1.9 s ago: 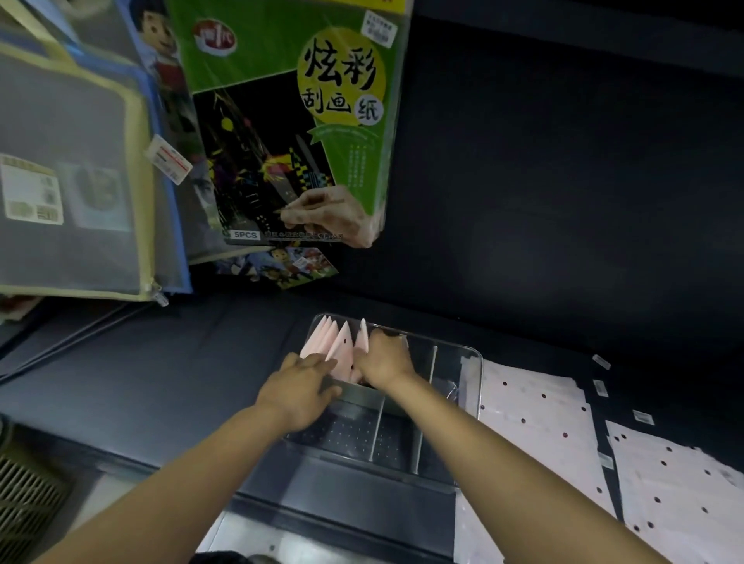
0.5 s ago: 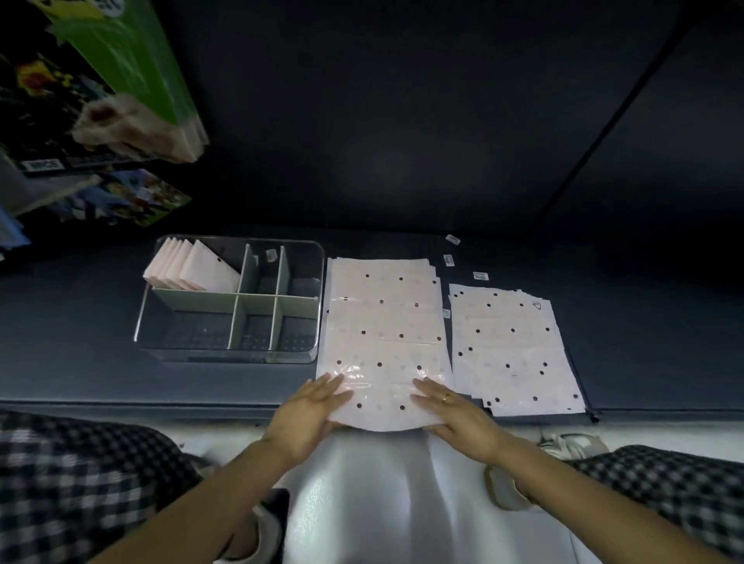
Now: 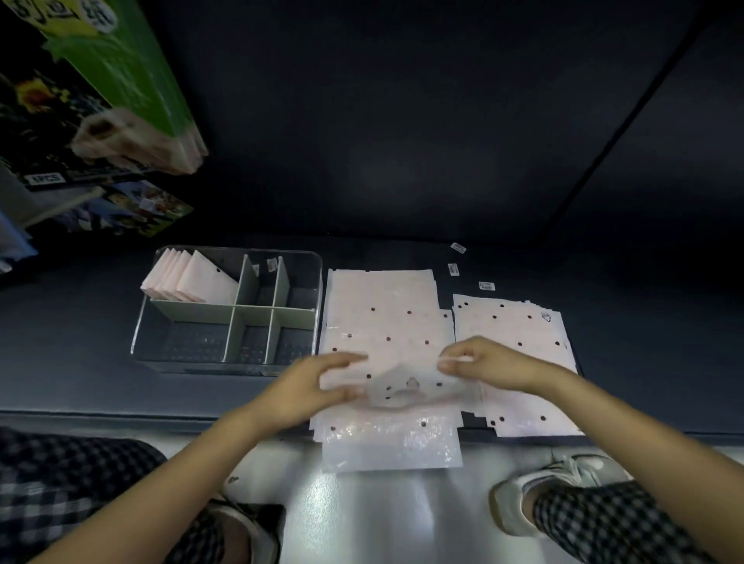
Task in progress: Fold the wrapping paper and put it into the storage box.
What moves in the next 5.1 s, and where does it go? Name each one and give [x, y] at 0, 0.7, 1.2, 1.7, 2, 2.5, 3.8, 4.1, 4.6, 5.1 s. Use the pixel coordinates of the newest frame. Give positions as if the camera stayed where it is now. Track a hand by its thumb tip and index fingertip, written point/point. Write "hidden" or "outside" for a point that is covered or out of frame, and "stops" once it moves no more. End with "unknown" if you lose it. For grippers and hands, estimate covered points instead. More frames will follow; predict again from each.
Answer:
pink dotted wrapping paper: [393, 361] [385, 352] [394, 366] [386, 364] [388, 363] [388, 375] [402, 345] [387, 352] [390, 386] [369, 406]
left hand: [368, 390]/[374, 354] [386, 418]/[382, 365] [350, 429]/[345, 371] [360, 410]/[352, 371] [369, 403]/[371, 363] [353, 382]/[365, 345] [374, 354]/[379, 359] [353, 357]/[357, 356] [342, 341]/[358, 333] [372, 368]/[381, 372]
right hand: [434, 365]/[436, 379] [399, 350]/[398, 331] [447, 419]/[450, 386] [418, 382]/[419, 381] [415, 378]/[415, 379] [408, 360]/[409, 346] [397, 342]/[397, 334] [402, 353]/[400, 357] [414, 359]/[409, 359] [375, 370]/[363, 371]

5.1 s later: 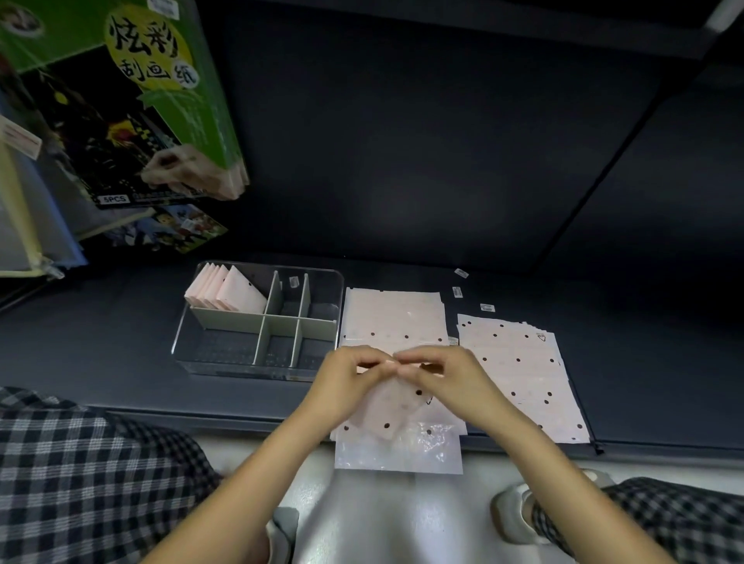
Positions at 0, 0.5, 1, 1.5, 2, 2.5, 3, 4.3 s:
pink dotted wrapping paper: [389, 401] [390, 363] [299, 306] [258, 286] [237, 282] [244, 293] stops
pink dotted wrapping paper: [395, 328] [395, 328] [395, 328] [395, 328] [395, 328] [395, 328] [393, 372] [393, 362]
left hand: [395, 365]/[403, 369] [361, 369]/[367, 365] [255, 314]/[260, 300] [230, 304]/[229, 296] [217, 307]/[218, 300] [273, 306]/[277, 301] [357, 478]/[374, 414] [385, 450]/[385, 406]
right hand: [398, 366]/[388, 366] [408, 339]/[405, 355] [313, 303]/[320, 309] [263, 283]/[265, 284] [221, 279]/[224, 297] [329, 299]/[321, 307] [428, 487]/[423, 417] [401, 382]/[400, 357]

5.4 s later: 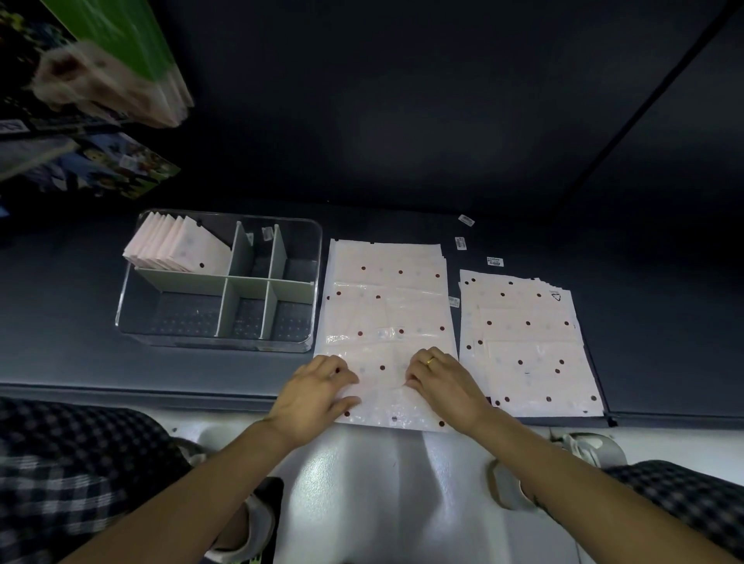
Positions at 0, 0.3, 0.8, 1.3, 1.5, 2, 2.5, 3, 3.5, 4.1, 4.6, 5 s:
pink dotted wrapping paper: [385, 347] [381, 362] [388, 360] [394, 356] [388, 362] [385, 365] [405, 337] [405, 344] [384, 372] [373, 364] [326, 332] [262, 244]
left hand: [360, 394]/[360, 373] [359, 396]/[360, 360] [363, 382]/[376, 351] [366, 365]/[378, 334] [389, 416]/[387, 368] [387, 406]/[381, 363] [385, 339]/[389, 350] [361, 331]/[376, 332] [359, 316]/[374, 326] [372, 314]/[376, 331] [302, 321]/[308, 320] [202, 265]/[200, 253]
right hand: [410, 389]/[417, 386] [410, 384]/[412, 387] [397, 329]/[398, 315] [405, 340]/[409, 313] [388, 354]/[390, 323] [387, 356]/[396, 348] [402, 331]/[403, 320] [424, 330]/[410, 319] [426, 334]/[394, 337] [391, 338]/[401, 361] [357, 322]/[353, 333] [285, 245]/[292, 259]

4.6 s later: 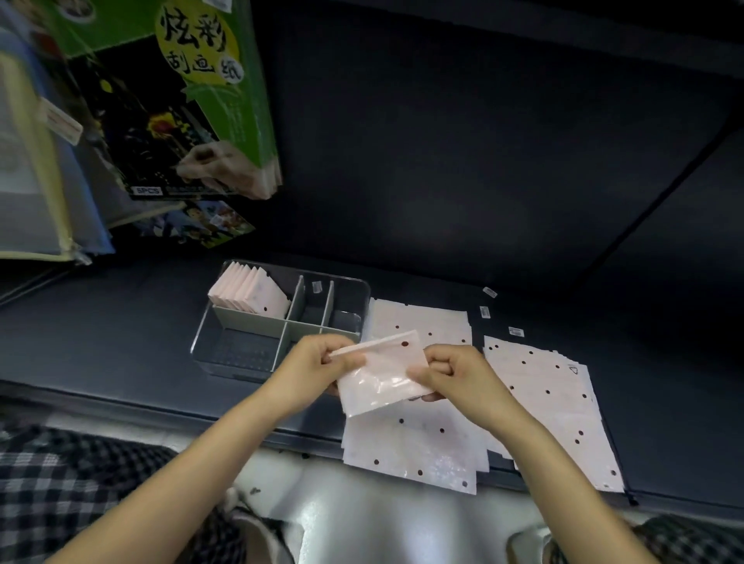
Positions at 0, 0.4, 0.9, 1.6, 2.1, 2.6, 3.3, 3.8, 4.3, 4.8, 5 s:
pink dotted wrapping paper: [381, 373] [328, 296] [280, 291] [271, 295] stops
pink dotted wrapping paper: [415, 421] [415, 421] [415, 421] [415, 421] [412, 393] [417, 413] [412, 393] [411, 397] [406, 393] [411, 393] [421, 393]
left hand: [363, 362]/[369, 362] [275, 309]/[274, 299] [252, 309]/[247, 291] [336, 349]/[330, 348] [369, 460]/[391, 424] [400, 449]/[411, 425] [402, 443]/[402, 394] [391, 445]/[391, 396] [399, 420]/[395, 399] [394, 385]/[404, 383] [400, 374]/[415, 347]
right hand: [408, 367]/[406, 375] [348, 299]/[353, 311] [281, 289]/[286, 290] [339, 309]/[342, 303] [439, 491]/[432, 440] [462, 433]/[469, 440] [446, 339]/[446, 324] [463, 438]/[465, 422] [465, 436]/[458, 426] [449, 401]/[451, 403] [465, 379]/[458, 382]

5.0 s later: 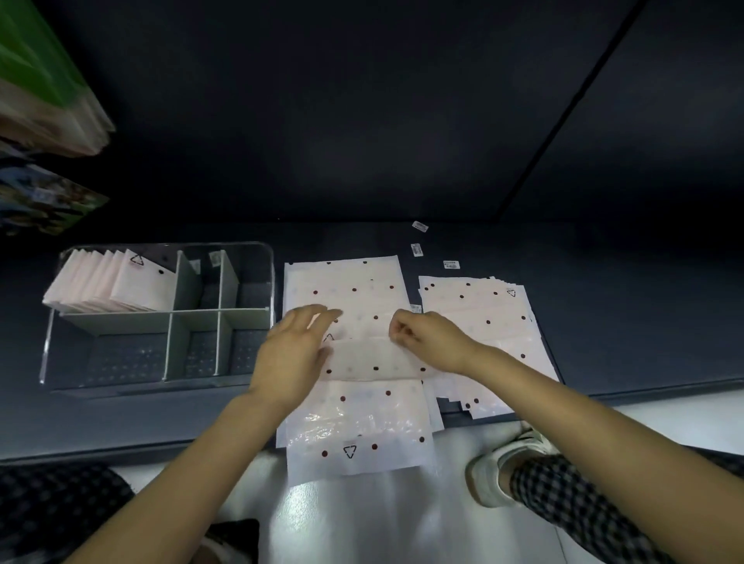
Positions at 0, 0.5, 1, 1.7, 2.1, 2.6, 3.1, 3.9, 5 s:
pink dotted wrapping paper: [363, 352] [351, 367] [366, 378] [357, 368] [374, 342] [358, 370] [354, 411] [336, 388] [152, 264]
left hand: [324, 346]/[337, 311] [358, 401]/[349, 354] [352, 414]/[354, 363] [348, 389]/[342, 349] [347, 343]/[352, 342] [312, 360]/[325, 359] [312, 346]/[330, 353] [314, 386]/[315, 378] [121, 300]/[121, 283]
right hand: [400, 333]/[394, 338] [361, 379]/[355, 355] [388, 404]/[397, 352] [356, 349]/[362, 342] [369, 331]/[369, 323] [379, 361]/[374, 363] [391, 363]/[368, 365] [364, 358]/[356, 372] [175, 253]/[175, 261]

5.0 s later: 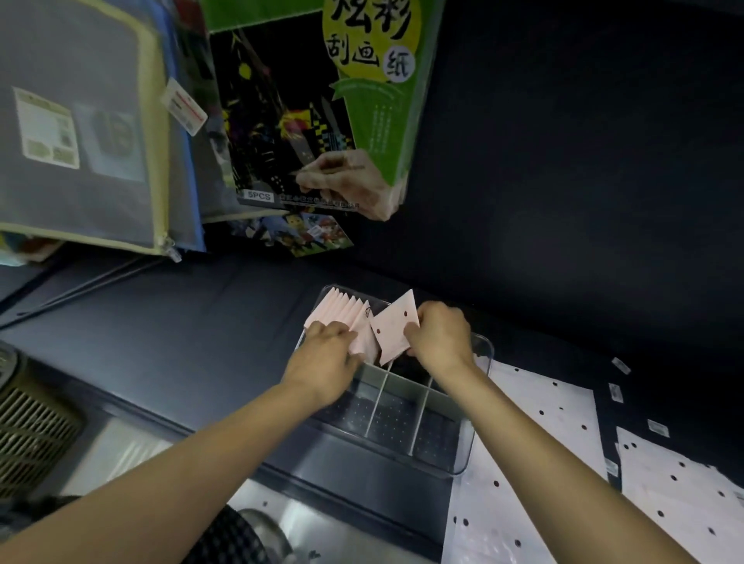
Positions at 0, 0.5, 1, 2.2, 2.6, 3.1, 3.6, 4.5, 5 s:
pink dotted wrapping paper: [394, 326] [381, 317] [379, 331] [387, 338] stops
pink dotted wrapping paper: [537, 436] [537, 436] [537, 436] [567, 527] [561, 519] [561, 518] [593, 536] [559, 495] [567, 502]
left hand: [357, 347]/[355, 327] [359, 365]/[364, 329] [371, 349]/[375, 327] outside/[512, 553] outside/[512, 551] outside/[516, 562] outside outside/[524, 517] outside/[506, 529]
right hand: [419, 325]/[413, 330] [374, 321]/[374, 330] [383, 340]/[382, 341] outside outside outside outside [560, 432]/[561, 421] outside/[524, 547]

